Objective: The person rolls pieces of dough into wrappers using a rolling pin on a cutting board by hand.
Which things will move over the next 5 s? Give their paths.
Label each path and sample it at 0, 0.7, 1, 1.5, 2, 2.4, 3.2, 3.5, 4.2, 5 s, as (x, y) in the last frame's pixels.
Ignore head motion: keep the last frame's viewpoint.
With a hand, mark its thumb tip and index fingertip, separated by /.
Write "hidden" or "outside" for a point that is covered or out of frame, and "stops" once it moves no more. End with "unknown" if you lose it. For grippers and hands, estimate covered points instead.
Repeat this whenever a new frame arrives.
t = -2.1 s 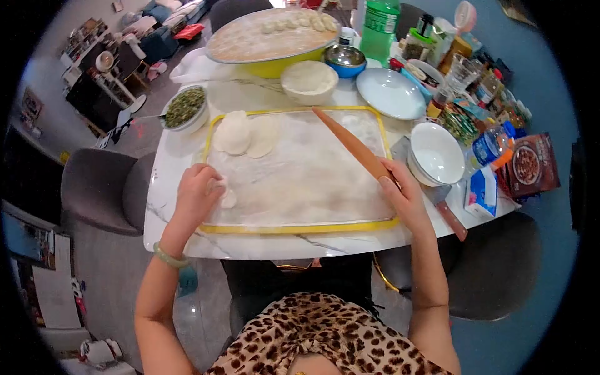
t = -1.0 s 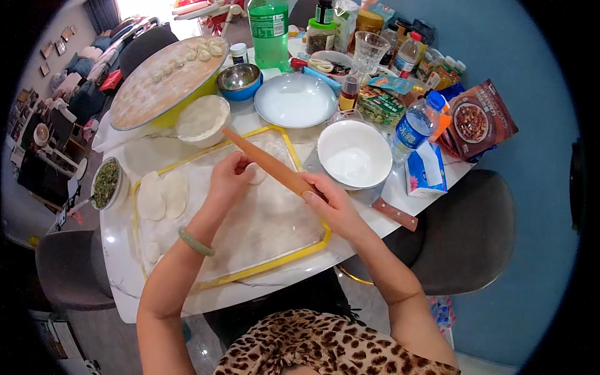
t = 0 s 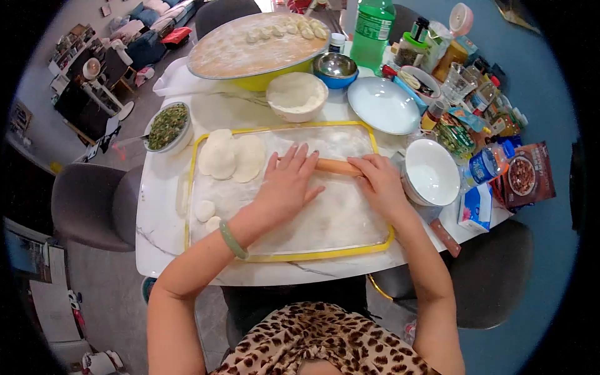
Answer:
wooden rolling pin: (325, 165) (325, 155) (324, 167) (322, 158) (325, 168) (325, 172) (325, 167) (324, 156) (347, 135) (378, 137)
left hand: (308, 173)/(305, 139) (305, 167)/(297, 128) (305, 191)/(298, 151) (303, 176)/(291, 134) (305, 182)/(293, 142) (302, 196)/(290, 152) (302, 181)/(291, 140) (305, 158)/(293, 122) (319, 164)/(323, 146) (339, 151)/(341, 143)
right hand: (352, 165)/(343, 146) (344, 145)/(337, 126) (342, 155)/(336, 135) (341, 148)/(335, 129) (347, 159)/(340, 140) (346, 160)/(340, 141) (348, 155)/(342, 135) (346, 144)/(340, 125) (358, 146)/(360, 133) (388, 165)/(386, 149)

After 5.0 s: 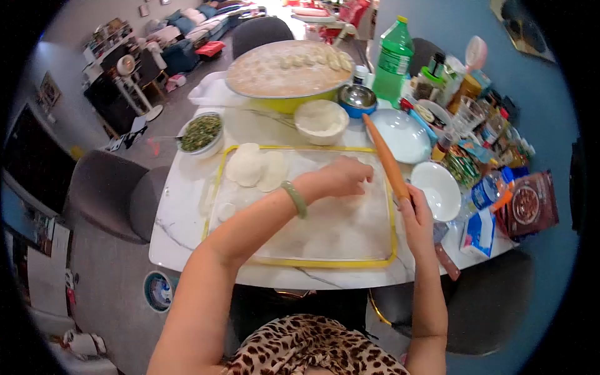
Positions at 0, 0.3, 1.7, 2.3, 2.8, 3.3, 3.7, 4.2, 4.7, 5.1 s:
wooden rolling pin: (387, 161) (386, 157) (375, 171) (353, 148) (360, 144) (329, 186) (339, 190) (342, 197) (343, 232) (339, 239)
white dough piece: (354, 194) (341, 187) (266, 169) stops
left hand: (352, 173)/(354, 166) (332, 162)/(331, 158) (330, 187)/(334, 168) (347, 183)/(344, 154) (343, 191)/(344, 161) (333, 250)/(332, 210) (362, 263)/(363, 225) (354, 260)/(353, 222) (322, 252)/(319, 211) (321, 247)/(320, 206)
right hand: (395, 187)/(394, 173) (391, 187)/(390, 172) (386, 197)/(385, 184) (367, 162)/(368, 149) (374, 164)/(373, 150) (351, 196)/(350, 181) (361, 202)/(359, 187) (364, 211)/(362, 194) (370, 233)/(365, 215) (366, 236)/(359, 214)

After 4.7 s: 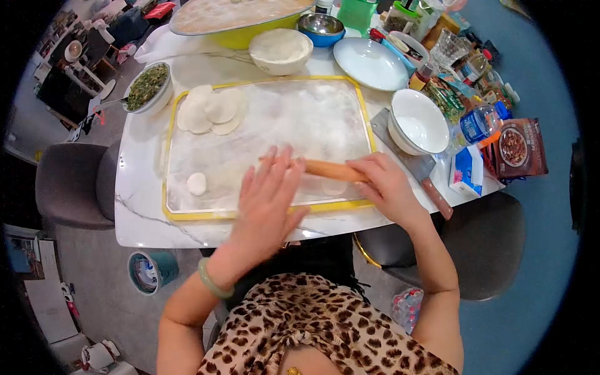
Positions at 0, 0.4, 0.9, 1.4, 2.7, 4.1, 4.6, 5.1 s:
wooden rolling pin: (321, 169) (318, 178) (319, 169) (323, 195) (316, 170) (356, 140) (354, 134) (353, 141)
white dough piece: (334, 186) (334, 186) (334, 186) (334, 186) (334, 186) hidden (216, 106) (222, 105)
left hand: (298, 195)/(289, 145) (297, 189)/(290, 141) (298, 172)/(288, 124) (294, 227)/(292, 172) (293, 181)/(282, 132) (319, 199)/(332, 163) (188, 87)/(192, 76) (200, 196)/(189, 161)
right hand: (353, 169)/(345, 148) (349, 172)/(338, 146) (349, 162)/(339, 136) (357, 188)/(341, 166) (351, 165)/(339, 143) (383, 157)/(381, 135) (380, 157)/(376, 133) (376, 165)/(371, 141)

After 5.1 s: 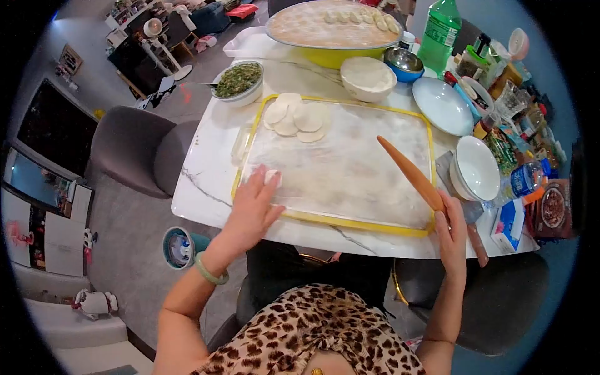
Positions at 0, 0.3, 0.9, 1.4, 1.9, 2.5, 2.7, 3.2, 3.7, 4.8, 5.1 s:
wooden rolling pin: (415, 176) (398, 178) (390, 159) (363, 171) (351, 191) (343, 168) (346, 196) (343, 175) (348, 175) (345, 165) (344, 169)
white dough piece: (273, 178) hidden hidden hidden (356, 182) (356, 182) (356, 182) (356, 182) (356, 182) (359, 167) (358, 172)
left hand: (269, 192)/(268, 158) (335, 192)/(332, 157) (331, 166)/(325, 130) (315, 194)/(322, 152) (320, 219)/(318, 169) (323, 171)/(314, 127) (319, 218)/(318, 170) (325, 183)/(319, 139) (324, 178)/(320, 132) (324, 165)/(319, 123) (322, 166)/(318, 128)
right hand: (430, 202)/(431, 180) (418, 202)/(418, 178) (412, 183)/(410, 162) (396, 174)/(387, 153) (386, 185)/(372, 163) (371, 167)/(360, 145) (377, 194)/(365, 169) (370, 171)/(362, 145) (380, 169)/(369, 146) (377, 161)/(370, 138) (375, 166)/(367, 144)

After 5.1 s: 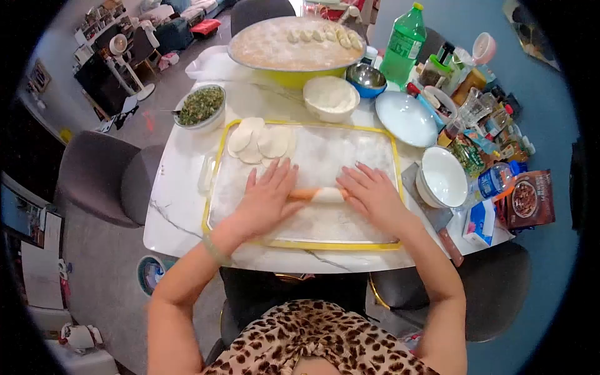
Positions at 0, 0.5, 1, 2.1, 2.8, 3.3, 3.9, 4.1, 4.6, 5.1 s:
wooden rolling pin: (314, 194) (311, 180) (291, 223) (376, 166) (382, 161) stops
white dough piece: (328, 196) (324, 186) (301, 211) (253, 211) (212, 206) (151, 139) (84, 182) (57, 211) (52, 254) (57, 183)
left hand: (291, 192)/(284, 154) (292, 197)/(299, 184) (266, 195)/(291, 179) (225, 186)/(242, 172) (197, 188)/(215, 173) (155, 136)/(171, 136) (81, 184)/(100, 174) (59, 209)/(72, 198) (55, 251)/(62, 242) (64, 177)/(76, 172)
right hand: (343, 186)/(334, 166) (337, 190)/(341, 171) (315, 222)/(321, 204) (375, 169)/(385, 160) (327, 199)/(322, 172) (325, 212)/(325, 182) (337, 209)/(334, 180) (280, 214)/(281, 185) (273, 236)/(290, 203) (251, 250)/(274, 216)

